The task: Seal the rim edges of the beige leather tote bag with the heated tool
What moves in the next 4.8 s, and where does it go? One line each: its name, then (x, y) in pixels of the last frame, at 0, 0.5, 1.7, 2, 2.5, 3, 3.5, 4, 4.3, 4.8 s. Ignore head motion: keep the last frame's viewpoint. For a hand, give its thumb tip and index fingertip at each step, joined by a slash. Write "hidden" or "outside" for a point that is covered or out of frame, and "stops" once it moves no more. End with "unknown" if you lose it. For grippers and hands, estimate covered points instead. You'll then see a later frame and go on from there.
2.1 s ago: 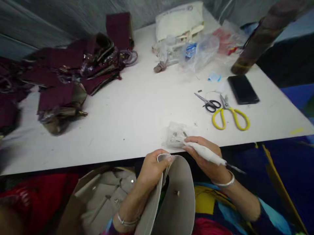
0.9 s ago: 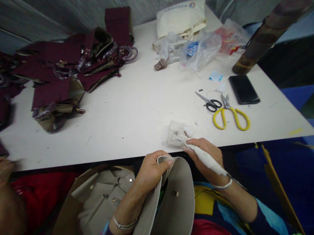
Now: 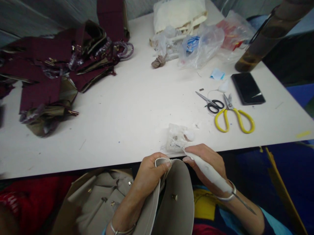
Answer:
beige leather tote bag: (168, 198) (168, 199) (168, 194) (169, 194) (167, 206) (167, 217) (172, 222) (167, 206) (166, 206) (165, 208)
white wrapped metal-tipped tool: (210, 173) (211, 175) (206, 174) (206, 176) (208, 159) (206, 156) (215, 174) (217, 167) (205, 172) (198, 169)
left hand: (172, 163)/(169, 164) (172, 164)/(168, 164) (169, 162)/(166, 164) (170, 162)/(166, 164) (173, 167)/(170, 167) (178, 176)/(175, 177) (185, 200)/(184, 195) (169, 162)/(165, 163) (169, 161)/(164, 162) (168, 162)/(164, 161)
right hand: (185, 158)/(184, 152) (188, 159)/(186, 154) (186, 163)/(183, 156) (185, 166)/(181, 157) (190, 158)/(185, 158) (187, 161)/(185, 164) (196, 194)/(197, 197) (190, 157)/(189, 154) (183, 159)/(180, 154) (179, 159)/(178, 153)

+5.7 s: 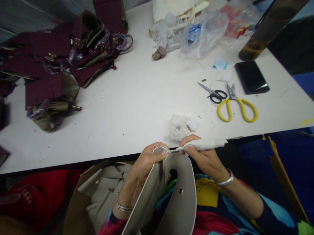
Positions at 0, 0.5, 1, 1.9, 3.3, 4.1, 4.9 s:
beige leather tote bag: (166, 194) (172, 198) (176, 212) outside outside (155, 220) hidden
white wrapped metal-tipped tool: (205, 144) (201, 143) (210, 159) (206, 202) (205, 194) (188, 192) (233, 206)
left hand: (169, 152)/(167, 152) (171, 156)/(168, 157) (173, 162)/(171, 165) (176, 184)/(175, 181) (183, 182)/(176, 178) outside unknown
right hand: (184, 147)/(181, 149) (181, 148)/(179, 148) (186, 162)/(180, 157) (181, 197)/(186, 182) (185, 186)/(187, 178) (179, 182)/(176, 181) (204, 188)/(206, 176)

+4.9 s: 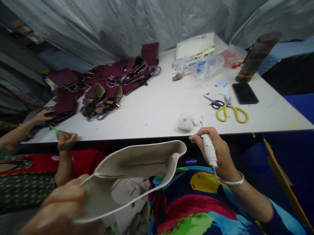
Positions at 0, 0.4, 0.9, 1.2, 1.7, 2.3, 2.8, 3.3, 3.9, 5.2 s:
beige leather tote bag: hidden hidden (154, 185) (154, 184) (158, 183) (165, 170) (177, 157) (179, 151) stops
white wrapped metal-tipped tool: (210, 151) (209, 158) (191, 160) (190, 159) (191, 160) (188, 154) (198, 151) (201, 124) (203, 130) (198, 132)
small white plastic bottle: (196, 122) (196, 122) (196, 122) (196, 122) (196, 122) (196, 122) (196, 122) (196, 122) (194, 126) (190, 127)
right hand: (193, 139)/(196, 136) (184, 155)/(187, 143) (176, 157)/(173, 147) (175, 154)/(173, 148) (178, 157)/(176, 150) (178, 149)/(179, 144) (185, 144)/(186, 141) (195, 121)/(195, 115) (196, 126)/(195, 121) (193, 128)/(190, 123)

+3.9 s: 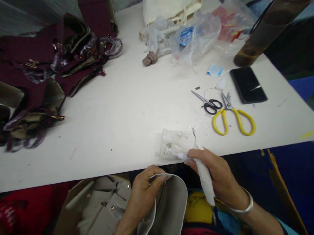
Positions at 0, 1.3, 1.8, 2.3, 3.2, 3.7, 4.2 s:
white wrapped metal-tipped tool: (205, 178) (197, 187) (194, 189) (193, 187) (193, 189) (198, 189) (197, 193)
small white plastic bottle: (185, 157) (180, 159) (178, 159) (178, 158) (178, 159) (180, 159) (180, 160)
right hand: (190, 163)/(188, 156) (186, 167)/(180, 164) (185, 168)/(178, 164) (181, 166)/(179, 163) (183, 167)/(176, 165) (183, 168)/(182, 162) (185, 170)/(181, 166)

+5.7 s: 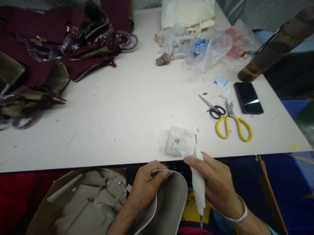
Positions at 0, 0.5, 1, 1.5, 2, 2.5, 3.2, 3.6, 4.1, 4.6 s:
white wrapped metal-tipped tool: (199, 183) (201, 184) (197, 186) (191, 188) (185, 186) (190, 186) (211, 152) (204, 142) (202, 148) (239, 170)
small white plastic bottle: (186, 155) (187, 155) (186, 155) (183, 155) (180, 155) (180, 154) (194, 135) (194, 131) (190, 137) (191, 138)
right hand: (193, 165)/(185, 162) (195, 165)/(186, 162) (192, 166)/(184, 162) (189, 167)/(179, 164) (187, 166)/(174, 166) (188, 167)/(176, 166) (196, 139)/(198, 133) (197, 135)/(194, 129) (198, 139)/(190, 136) (204, 151)/(202, 146)

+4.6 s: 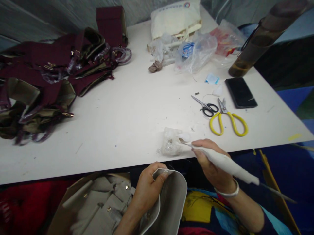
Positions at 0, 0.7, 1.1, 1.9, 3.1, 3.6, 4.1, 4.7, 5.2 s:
beige leather tote bag: (168, 203) (168, 206) (164, 213) (166, 221) (163, 213) (161, 215) (160, 220) (161, 221) (160, 227)
white wrapped metal-tipped tool: (226, 164) (198, 175) (212, 175) (195, 158) (209, 172) (198, 175) (200, 165) (193, 165) (200, 205)
left hand: (166, 172)/(168, 174) (168, 174)/(170, 174) (168, 174)/(169, 175) (172, 180)/(173, 182) (166, 174)/(165, 175) (164, 174)/(164, 174) (166, 177)/(166, 178) (167, 178)/(166, 180) (166, 182)/(163, 182)
right hand: (194, 148)/(192, 144) (179, 160)/(177, 157) (182, 162)/(182, 158) (177, 166)/(177, 167) (183, 158)/(183, 157) (177, 161)/(175, 158) (179, 168)/(179, 170) (173, 169)/(173, 171) (179, 200)/(174, 199)

